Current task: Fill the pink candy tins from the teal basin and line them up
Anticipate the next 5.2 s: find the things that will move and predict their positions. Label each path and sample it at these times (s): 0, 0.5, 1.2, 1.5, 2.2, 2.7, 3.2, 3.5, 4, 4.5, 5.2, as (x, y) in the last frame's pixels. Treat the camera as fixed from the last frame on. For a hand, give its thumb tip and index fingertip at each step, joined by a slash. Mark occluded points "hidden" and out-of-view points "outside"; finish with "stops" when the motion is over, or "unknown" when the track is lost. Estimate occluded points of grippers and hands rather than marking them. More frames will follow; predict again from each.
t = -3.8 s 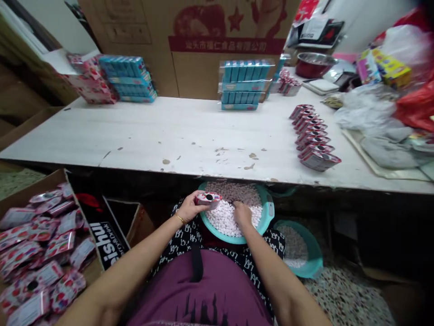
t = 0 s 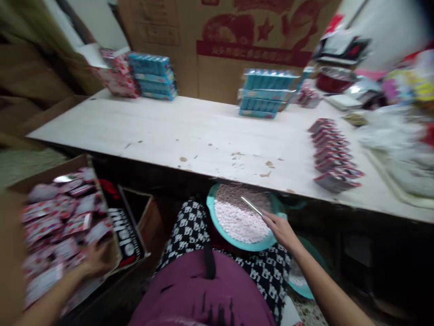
metal scoop: (254, 207) (248, 222) (250, 210) (267, 207) (264, 203) (246, 208) (254, 203) (261, 201) (257, 223) (263, 208) (280, 223)
pink candy tin: hidden hidden (198, 206) (229, 199) (230, 200) (218, 197) (227, 201) (227, 200) (222, 200) (228, 204) (232, 206)
right hand: (268, 216)/(263, 210) (259, 228)/(255, 221) (255, 219)/(251, 211) (269, 218)/(264, 210) (268, 214)/(266, 213) (251, 219)/(249, 212) (254, 210)/(254, 209) (265, 211)/(263, 209) (256, 227)/(252, 222) (264, 216)/(261, 209) (240, 201)/(235, 197)

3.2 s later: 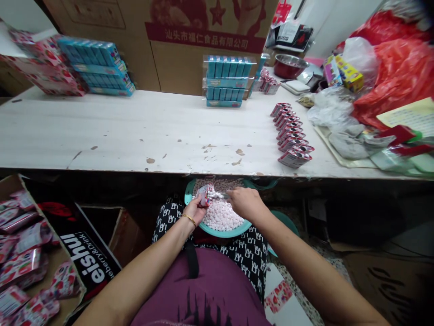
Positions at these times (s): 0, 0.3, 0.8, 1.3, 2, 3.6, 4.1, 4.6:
metal scoop: (219, 195) (225, 191) (231, 211) (228, 197) (245, 209) (245, 209) (227, 209) (225, 207)
pink candy tin: (203, 196) (203, 194) (198, 196) (205, 198) (207, 200) (304, 154) (301, 159) (301, 159)
right hand: (229, 199)/(229, 198) (238, 198)/(237, 196) (235, 214)/(232, 210) (238, 203)/(235, 196) (215, 193)/(210, 190) (283, 167)/(285, 147) (245, 209)/(242, 211) (238, 208)/(233, 208)

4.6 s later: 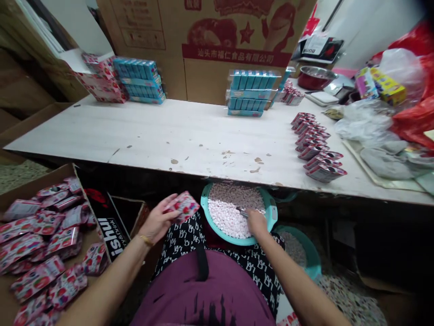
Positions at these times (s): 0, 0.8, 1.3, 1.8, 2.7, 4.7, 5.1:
metal scoop: (242, 211) (250, 199) (260, 201) (243, 201) (255, 198) (245, 204) (258, 208)
pink candy tin: (183, 206) (219, 196) (214, 192) (209, 194) (217, 195) (328, 179) (328, 179)
pink candy tin: hidden hidden hidden hidden hidden (135, 213) (211, 200)
left hand: (178, 213)/(175, 196) (218, 196)/(220, 193) (213, 194)/(213, 191) (208, 196)/(209, 193) (214, 197)/(216, 194) (132, 209)/(151, 201) (215, 205)/(213, 195)
right hand: (252, 215)/(247, 215) (258, 205)/(252, 206) (265, 207)/(259, 207) (251, 208)/(246, 207) (259, 203)/(252, 200) (255, 205)/(253, 204) (269, 215)/(263, 217)

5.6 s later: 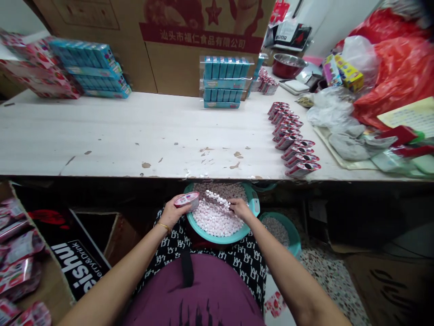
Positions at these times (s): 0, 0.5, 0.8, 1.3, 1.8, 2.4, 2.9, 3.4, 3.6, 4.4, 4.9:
metal scoop: (218, 200) (226, 202) (237, 204) (229, 205) (223, 206) (221, 199) (232, 210) (220, 198) (222, 200) (221, 202) (245, 208)
pink candy tin: (187, 200) (207, 199) (212, 204) (212, 203) (194, 198) (203, 199) (197, 197) (198, 198) (201, 200) (206, 198) (207, 202)
left hand: (193, 206)/(189, 196) (208, 205)/(212, 194) (213, 198)/(210, 196) (209, 199)/(211, 197) (189, 198)/(191, 194) (200, 198)/(201, 194) (192, 198)/(194, 194) (193, 198)/(196, 194) (199, 198)/(201, 194) (199, 201)/(202, 198) (202, 202)/(205, 197)
right hand: (230, 207)/(224, 205) (242, 208)/(234, 209) (250, 212)/(244, 214) (245, 207)/(241, 208) (227, 208)/(222, 207) (238, 203)/(232, 204) (242, 210)/(237, 209) (236, 202)/(229, 201) (240, 203)/(232, 203) (221, 207)/(220, 197) (212, 203)/(210, 198)

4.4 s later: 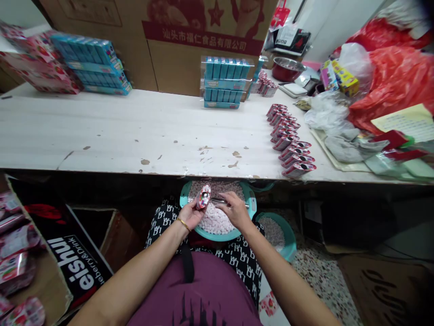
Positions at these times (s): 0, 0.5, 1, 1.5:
metal scoop: (218, 200) (242, 206) stops
pink candy tin: (203, 197) (205, 200) (207, 201) (209, 209)
left hand: (197, 198)/(200, 196) (199, 200)/(203, 195) (200, 201)/(204, 198) (204, 202)/(208, 200)
right hand: (218, 205)/(218, 195) (210, 200)/(208, 196) (217, 196)/(214, 194) (215, 208)/(205, 197)

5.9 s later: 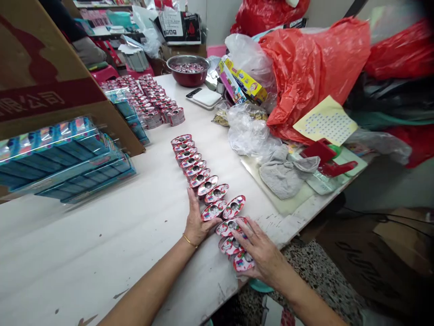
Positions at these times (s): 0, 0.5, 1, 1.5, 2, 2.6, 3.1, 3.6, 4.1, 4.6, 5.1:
pink candy tin: (234, 207) (238, 209) (234, 225) (234, 225) (228, 222) (223, 221) (223, 221) hidden hidden hidden hidden
pink candy tin: (229, 227) (236, 232) (235, 238) (235, 238) (235, 233) (230, 234) (230, 234) (230, 234) (230, 234) (230, 234) hidden
pink candy tin: (231, 244) (239, 247) (241, 252) (241, 252) (243, 249) (237, 251) (227, 254) (227, 254) (227, 254) (227, 254) hidden
pink candy tin: (243, 262) (247, 267) (249, 273) (249, 273) (247, 275) (239, 280) (239, 276) (239, 276) (239, 276) (239, 276) hidden
right hand: (239, 279)/(232, 233) (253, 213)/(246, 193) (245, 187)/(230, 178) (235, 175)/(220, 169) (265, 233)/(244, 214) (236, 298)/(234, 253) (211, 242)/(214, 209) (191, 207)/(196, 183) (175, 184)/(183, 165) (168, 156)/(175, 146) (152, 159)/(156, 153)

